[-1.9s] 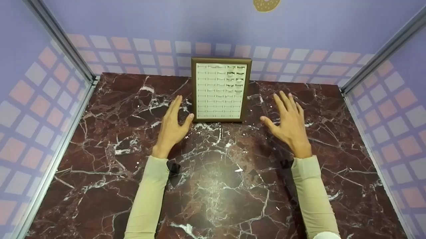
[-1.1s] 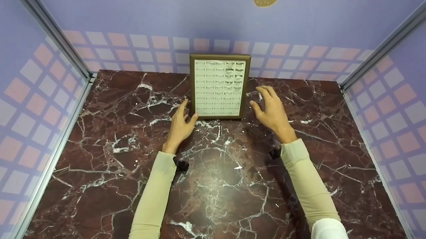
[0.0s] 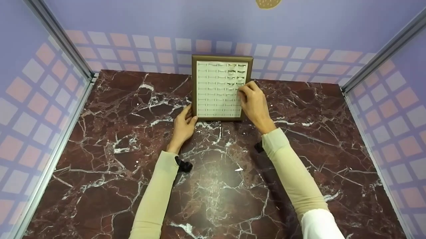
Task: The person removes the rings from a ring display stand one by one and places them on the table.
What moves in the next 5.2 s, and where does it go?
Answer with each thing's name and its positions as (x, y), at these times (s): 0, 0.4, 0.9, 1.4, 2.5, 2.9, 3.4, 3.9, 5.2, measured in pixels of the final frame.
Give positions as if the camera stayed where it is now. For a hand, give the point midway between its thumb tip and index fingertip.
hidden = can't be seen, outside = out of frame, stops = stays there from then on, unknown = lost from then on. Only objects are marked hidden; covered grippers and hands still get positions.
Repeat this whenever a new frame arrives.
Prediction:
thin silver ring: (239, 90) (239, 89) (240, 90) (243, 94) (252, 116) stops
right hand: (237, 89) (238, 89) (238, 89) (242, 93) (253, 114) (253, 118) (253, 116) (248, 98) (237, 82)

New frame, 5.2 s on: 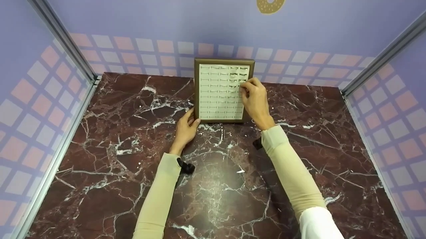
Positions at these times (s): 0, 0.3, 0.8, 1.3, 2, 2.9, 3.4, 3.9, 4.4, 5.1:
silver band ring: (240, 86) (241, 87) (242, 87) (244, 89) (252, 99) (260, 116) (260, 120) stops
right hand: (239, 85) (240, 85) (241, 86) (244, 88) (253, 100) (260, 115) (260, 119) (259, 121) (258, 114) (248, 91)

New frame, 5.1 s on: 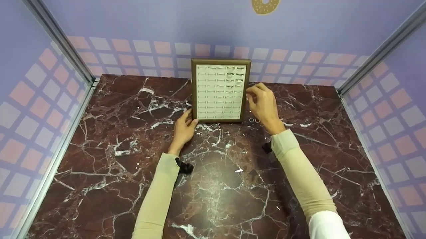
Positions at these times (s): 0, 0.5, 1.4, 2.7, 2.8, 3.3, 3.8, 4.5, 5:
ornate metal ring: (239, 81) (239, 81) (238, 80) (248, 99) (249, 99) (258, 110) (263, 118) (263, 122) (263, 122)
right hand: (245, 90) (238, 81) (237, 79) (248, 96) (250, 98) (258, 107) (264, 116) stops

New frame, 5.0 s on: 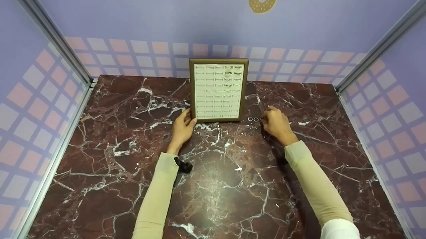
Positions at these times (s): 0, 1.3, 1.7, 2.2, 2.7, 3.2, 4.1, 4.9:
dark metal ring: (238, 74) (238, 74) (238, 74) (236, 73) (237, 74) (239, 76) (245, 96) (250, 120)
right hand: (261, 117) (241, 78) (237, 74) (236, 73) (237, 73) (239, 76) (245, 96) (249, 116)

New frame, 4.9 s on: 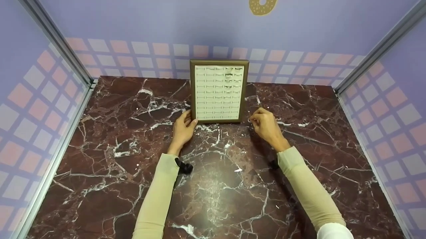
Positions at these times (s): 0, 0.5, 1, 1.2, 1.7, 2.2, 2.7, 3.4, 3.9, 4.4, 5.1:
dark patterned ring: (238, 68) (238, 68) (238, 68) (238, 68) (238, 68) (238, 68) (238, 68) (237, 68) (238, 69) (241, 72) (252, 94)
right hand: (249, 117) (250, 123) (250, 125) (250, 122) (247, 101) (241, 84) (238, 72) (236, 68) (237, 68) (241, 72) (252, 93)

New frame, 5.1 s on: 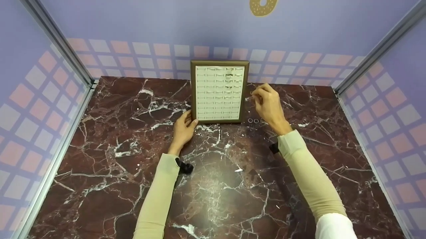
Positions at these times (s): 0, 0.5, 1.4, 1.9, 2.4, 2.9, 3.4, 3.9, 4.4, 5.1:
dark patterned ring: (252, 94) (257, 111) (258, 128) (258, 128) (258, 129) hidden hidden hidden hidden hidden
silver patterned ring: (228, 87) (228, 87) (228, 87) (228, 87) (228, 87) (228, 87) (228, 87) (228, 87) (233, 91) (246, 100)
right hand: (252, 93) (256, 110) (257, 125) (256, 123) (246, 104) (233, 89) (226, 85) (228, 86) (232, 89) (246, 98)

